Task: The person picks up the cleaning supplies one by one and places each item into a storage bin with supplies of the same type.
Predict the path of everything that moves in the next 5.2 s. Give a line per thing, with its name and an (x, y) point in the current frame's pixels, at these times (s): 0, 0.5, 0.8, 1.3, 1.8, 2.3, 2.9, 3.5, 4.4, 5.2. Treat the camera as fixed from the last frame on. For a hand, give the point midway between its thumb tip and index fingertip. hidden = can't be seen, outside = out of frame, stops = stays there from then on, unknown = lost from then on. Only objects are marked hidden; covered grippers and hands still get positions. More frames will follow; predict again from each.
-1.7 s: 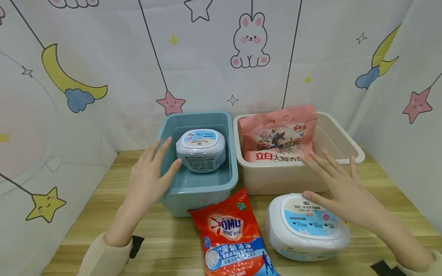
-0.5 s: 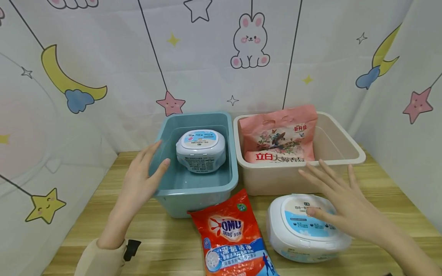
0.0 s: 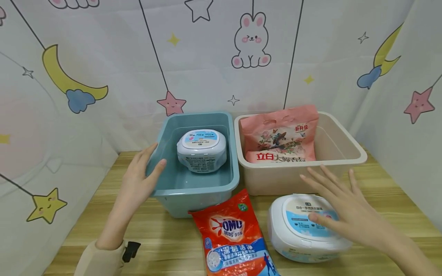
left hand: (159, 151) (154, 153) (153, 153) (150, 154) (148, 157) (147, 158) (145, 162) (147, 164) (146, 168) (147, 168)
right hand: (300, 195) (301, 201) (301, 205) (302, 212) (303, 218) (304, 223) (305, 227) (301, 226) (295, 227) (293, 225)

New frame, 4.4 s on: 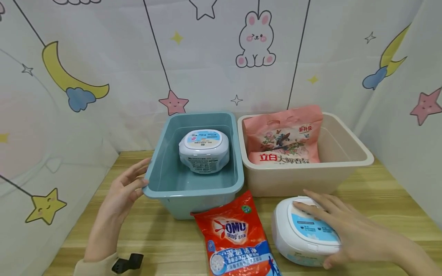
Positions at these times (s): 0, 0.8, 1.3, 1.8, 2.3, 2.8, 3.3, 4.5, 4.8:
white laundry pod box with blue label: (315, 229) (314, 229) (313, 229) (314, 230) (316, 229) (315, 228) (312, 226) (310, 218) (310, 213)
right hand: (301, 230) (299, 229) (299, 229) (299, 230) (301, 228) (301, 227) (299, 225) (296, 219) (296, 215)

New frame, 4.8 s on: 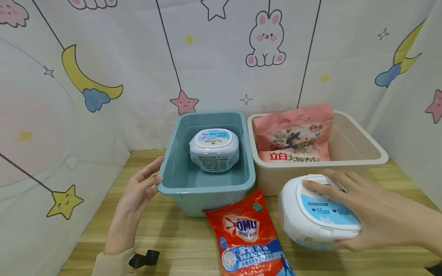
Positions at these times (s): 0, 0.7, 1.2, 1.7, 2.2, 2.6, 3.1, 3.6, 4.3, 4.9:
white laundry pod box with blue label: (323, 211) (327, 200) (327, 197) (328, 189) (326, 178) (321, 170) (307, 162) (289, 157) (271, 150) (252, 144)
right hand: (310, 213) (317, 204) (318, 201) (320, 193) (316, 180) (312, 172) (300, 163) (285, 158) (268, 149) (247, 143)

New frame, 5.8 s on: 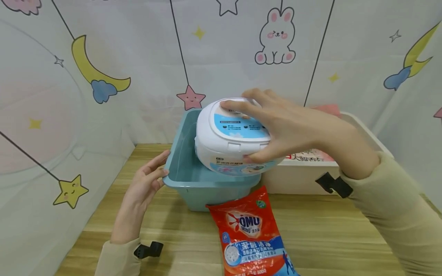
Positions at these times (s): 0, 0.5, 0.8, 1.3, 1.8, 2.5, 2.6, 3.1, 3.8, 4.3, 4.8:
white laundry pod box with blue label: (242, 138) (233, 139) (229, 142) (223, 147) (216, 148) (210, 149) (209, 150) (207, 153) (206, 156) (207, 157) (208, 159)
right hand: (230, 132) (221, 132) unknown

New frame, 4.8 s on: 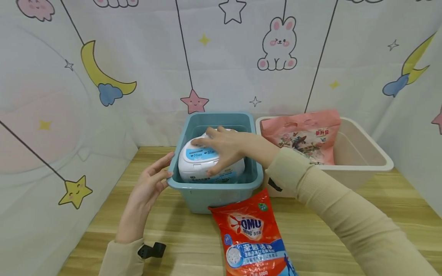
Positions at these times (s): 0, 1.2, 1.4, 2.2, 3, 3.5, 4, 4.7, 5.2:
white laundry pod box with blue label: (211, 161) (218, 167) (218, 167) hidden (217, 171) stops
right hand: (196, 157) (200, 166) (201, 167) unknown

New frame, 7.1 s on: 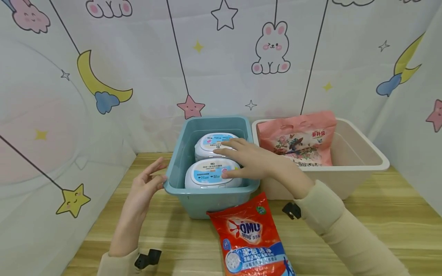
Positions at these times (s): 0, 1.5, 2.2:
right hand: (215, 163) (249, 165) (268, 166)

